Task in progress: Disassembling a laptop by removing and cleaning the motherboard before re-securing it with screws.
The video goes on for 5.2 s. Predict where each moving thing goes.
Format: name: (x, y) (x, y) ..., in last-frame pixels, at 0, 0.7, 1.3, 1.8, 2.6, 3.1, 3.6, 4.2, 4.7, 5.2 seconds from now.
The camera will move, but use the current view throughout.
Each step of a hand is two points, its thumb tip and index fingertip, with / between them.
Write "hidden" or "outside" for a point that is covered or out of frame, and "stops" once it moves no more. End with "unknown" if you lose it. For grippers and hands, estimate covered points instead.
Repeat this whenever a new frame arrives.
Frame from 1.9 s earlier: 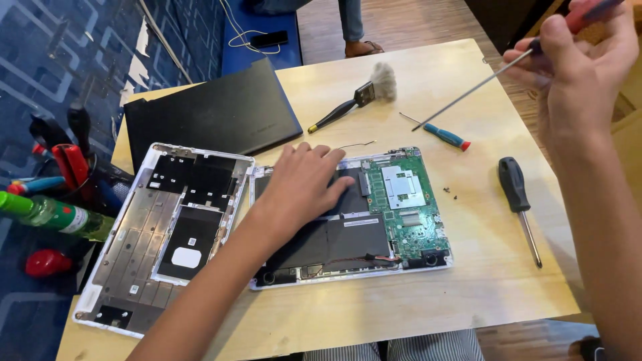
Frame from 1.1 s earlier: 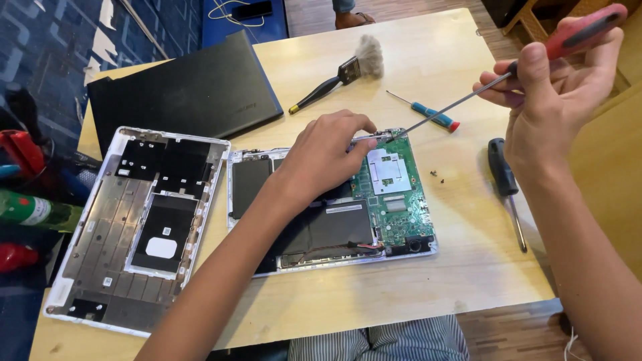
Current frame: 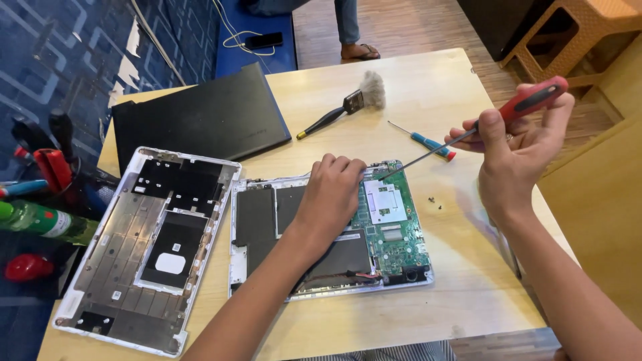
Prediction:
red-handled long screwdriver: (478, 128) (470, 130) (465, 138) (470, 136) (466, 153) (448, 166) (447, 172) (453, 176) (451, 177) (450, 171)
left hand: (356, 177)/(363, 173) (359, 185)/(365, 176) (359, 190)/(364, 182) (355, 193)/(378, 177) (356, 192)/(372, 172) (356, 190)/(369, 177) stops
right hand: (489, 104)/(521, 101) (484, 106)/(511, 105) (478, 115)/(509, 112) (480, 114)/(513, 103) (474, 144)/(518, 128) (451, 164)/(494, 145) (449, 170)/(495, 149) (462, 171)/(503, 154) (458, 171)/(495, 156) (459, 163)/(495, 148)

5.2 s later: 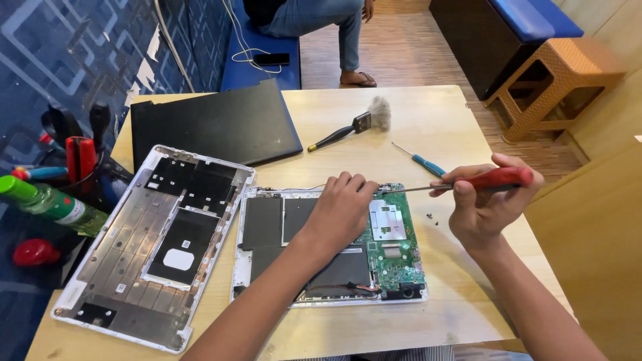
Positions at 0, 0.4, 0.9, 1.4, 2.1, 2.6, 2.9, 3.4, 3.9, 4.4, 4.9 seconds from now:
red-handled long screwdriver: (455, 185) (452, 189) (454, 176) (463, 166) (428, 137) (472, 181) (475, 191) (466, 174) (405, 150) (377, 169) (401, 164)
left hand: (358, 202)/(373, 190) (369, 202)/(375, 189) (368, 205)/(376, 191) (363, 213)/(370, 185) (388, 182)/(404, 181) (324, 166)/(332, 162) (273, 182)/(266, 163) (289, 199)/(290, 182) (352, 202)/(365, 194) (345, 229)/(355, 226) (343, 217)/(351, 220)
right hand: (464, 178)/(495, 167) (451, 191)/(489, 167) (466, 163)/(494, 142) (485, 143)/(503, 132) (412, 123)/(438, 96) (506, 147)/(481, 166) (484, 159)/(492, 140) (474, 156)/(492, 147) (397, 134)/(418, 117) (369, 152)/(385, 128) (402, 147)/(417, 125)

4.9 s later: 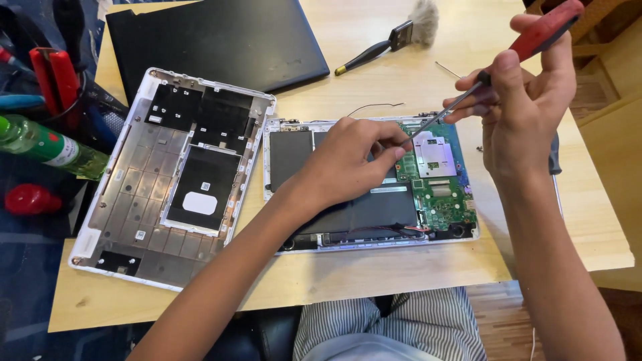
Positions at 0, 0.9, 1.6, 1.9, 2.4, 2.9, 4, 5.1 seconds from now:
red-handled long screwdriver: (485, 78) (325, 47) (305, 51) (314, 43) (326, 66) (329, 74) (322, 67) (324, 70)
black-handled cleaning brush: (395, 39) (429, 12) (420, 166) (428, 147) (382, 223) (452, 189) (357, 169) (455, 149)
left hand: (400, 151)/(407, 154) (319, 71)/(326, 89) (304, 73)/(312, 81) (309, 84)/(319, 54) (319, 96)/(328, 78) (332, 99)/(330, 85) (322, 88)/(335, 76) (322, 92)/(331, 80)
right hand: (502, 51)/(512, 23) (424, 28)/(437, 14) (398, 170)/(410, 166) (410, 150)/(415, 122) (368, 225)/(353, 214) (430, 192)/(429, 176) (334, 180)/(323, 174) (436, 158)/(425, 155)

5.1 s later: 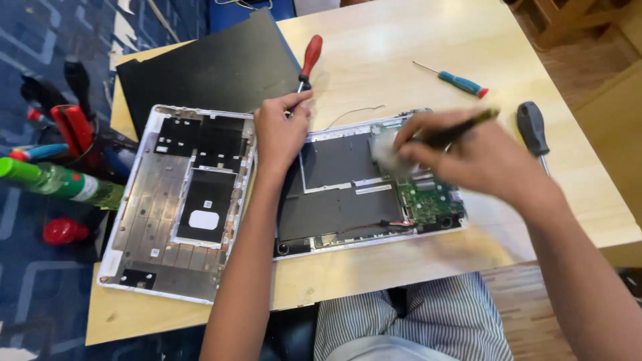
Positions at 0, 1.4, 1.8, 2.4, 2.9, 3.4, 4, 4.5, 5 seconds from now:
red-handled long screwdriver: (302, 84) (313, 90) (313, 90) (312, 83) (302, 87) (353, 59) (556, 80) (606, 71) (600, 70)
black-handled cleaning brush: (426, 140) (416, 121) (379, 31) (360, 54) stops
black-handled screwdriver: (539, 146) (539, 146) (539, 146) (539, 146) (527, 65) (511, 94) (502, 100) stops
left hand: (302, 104)/(310, 92) (316, 111)/(322, 102) (314, 109)/(321, 98) (314, 104)/(318, 94) (309, 115)/(308, 92) (325, 103)/(352, 67) (442, 158)/(446, 109) (356, 134)/(361, 127) (356, 135)/(362, 130)
right hand: (408, 151)/(399, 150) (393, 127)/(391, 119) (391, 54)/(363, 28) (517, 33)/(545, 75) (518, 48)/(520, 47) (521, 55)/(554, 83) (611, 25)/(569, 61) outside/(615, 63) outside/(627, 46)

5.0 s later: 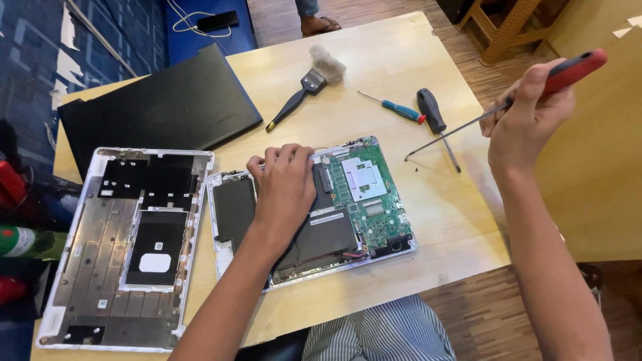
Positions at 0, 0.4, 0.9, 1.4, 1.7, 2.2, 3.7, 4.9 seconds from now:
red-handled long screwdriver: (508, 104) (513, 102) (518, 99) (532, 93) (518, 96) (525, 95) (460, 94) (404, 97)
tiny black screw: (406, 159) (401, 156) (404, 152) (420, 138) (414, 153) (417, 144) (367, 152) (301, 149)
left hand: (307, 164)/(314, 158) (317, 166)/(325, 161) (406, 160)/(402, 148) (409, 152)/(407, 157) (411, 156)/(404, 161) (412, 159)/(402, 164) (365, 159)/(367, 158) (306, 156)/(303, 156)
right hand: (540, 63)/(527, 83) (555, 65)/(527, 93) (566, 61)/(537, 86) (587, 54)/(553, 84) (561, 53)/(535, 81) (575, 54)/(547, 83) (504, 48)/(476, 79) (410, 83)/(402, 86)

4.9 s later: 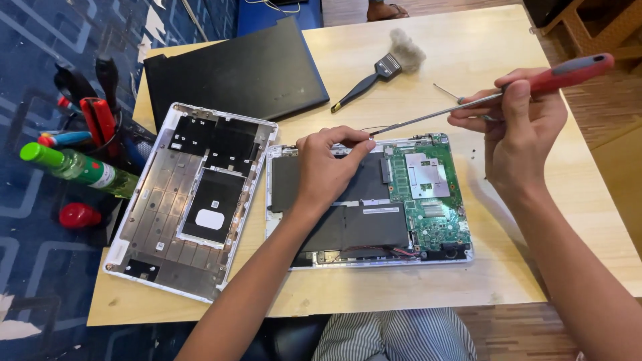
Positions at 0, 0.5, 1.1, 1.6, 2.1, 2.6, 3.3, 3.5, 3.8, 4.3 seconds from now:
red-handled long screwdriver: (502, 95) (502, 103) (495, 110) (511, 102) (492, 114) (482, 115) (487, 112) (486, 113) (483, 116) (485, 119)
tiny black screw: (371, 135) (372, 143) (370, 145) (383, 145) (391, 188) (388, 188) (388, 185) hidden hidden hidden
left hand: (374, 143)/(370, 142) (371, 146)/(370, 149) (370, 148)/(371, 152) (373, 150)/(373, 138) (387, 173)/(389, 159) (387, 174)/(389, 161) (388, 183)/(391, 162) (388, 182)/(390, 162) (386, 184)/(391, 161) (381, 183)/(390, 163)
right hand: (516, 80)/(500, 82) (517, 88)/(502, 89) (498, 98)/(491, 95) (525, 85)/(514, 88) (500, 93)/(486, 104) (488, 92)/(479, 105) (496, 89)/(485, 101) (494, 90)/(485, 102) (489, 94)/(481, 104) (490, 103)/(480, 107)

